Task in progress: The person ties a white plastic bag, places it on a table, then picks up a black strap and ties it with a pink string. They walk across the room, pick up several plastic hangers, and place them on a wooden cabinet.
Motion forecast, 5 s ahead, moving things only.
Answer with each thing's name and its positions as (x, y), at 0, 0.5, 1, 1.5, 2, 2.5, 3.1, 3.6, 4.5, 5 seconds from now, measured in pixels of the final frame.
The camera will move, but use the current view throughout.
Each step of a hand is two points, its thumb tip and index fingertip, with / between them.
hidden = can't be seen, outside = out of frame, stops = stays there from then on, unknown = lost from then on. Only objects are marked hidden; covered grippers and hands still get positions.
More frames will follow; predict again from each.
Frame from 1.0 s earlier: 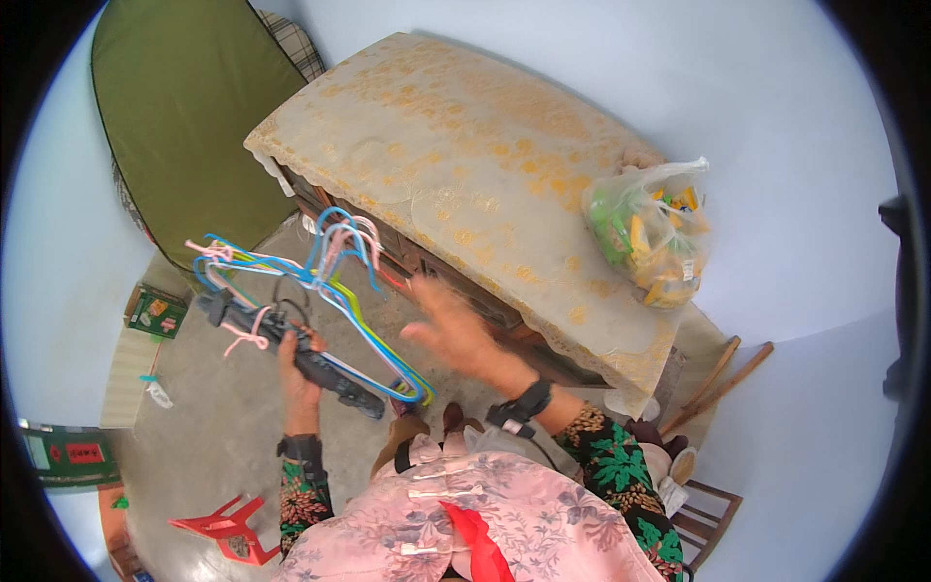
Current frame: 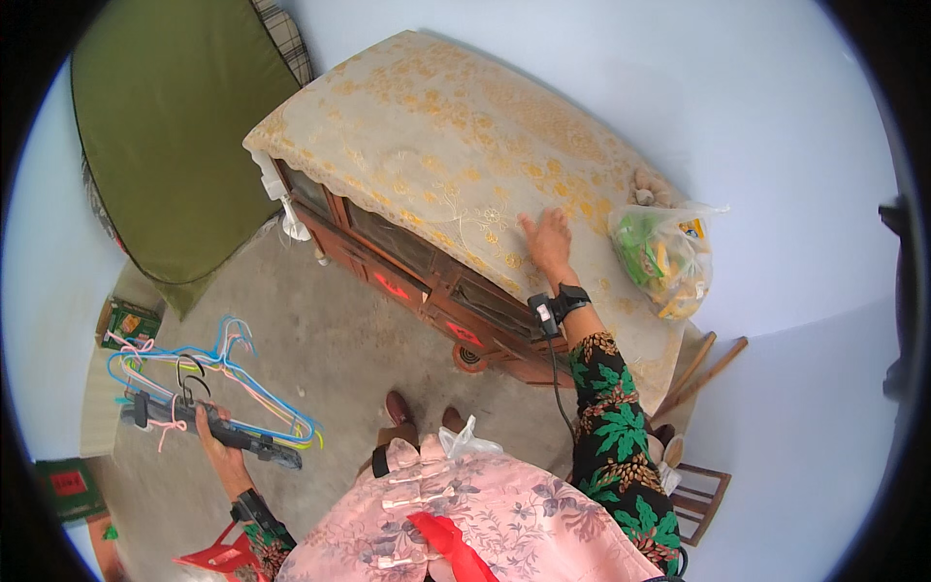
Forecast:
bundle of plastic hangers: (211, 396) (206, 383) (190, 354) (182, 341) (179, 358) (176, 361) (172, 349) (162, 334) (152, 318) (133, 209)
left hand: (201, 408)/(203, 400) (198, 393)/(205, 388) (184, 376)/(189, 358) (188, 380)/(185, 361) (177, 378)/(177, 364) (174, 382)/(175, 370) (168, 370)/(168, 361) (161, 352)/(163, 347) (157, 329)/(162, 329) (132, 265)/(144, 237)
right hand: (506, 227)/(535, 209) (501, 203)/(527, 185) (428, 213)/(448, 178) (377, 161)/(390, 128) (360, 199)/(350, 166) (365, 196)/(353, 171) (355, 133)/(362, 114) (298, 151)/(294, 133) (262, 191)/(260, 191) (255, 178)/(253, 197)

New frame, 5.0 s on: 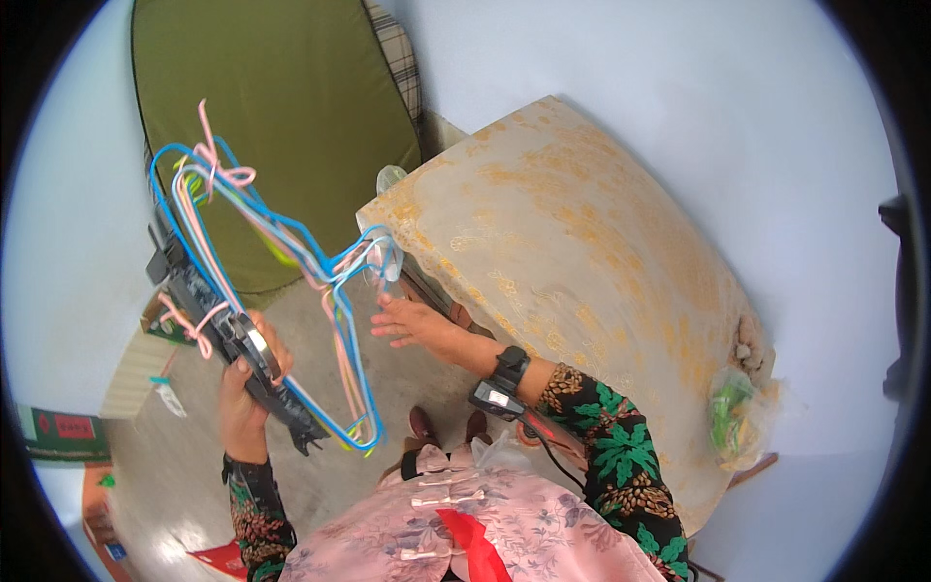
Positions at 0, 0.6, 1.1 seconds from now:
bundle of plastic hangers: (262, 298) (480, 568) outside
left hand: (251, 363)/(267, 327) outside/(472, 561) outside
right hand: (396, 301)/(385, 307) (596, 553)/(589, 505) outside

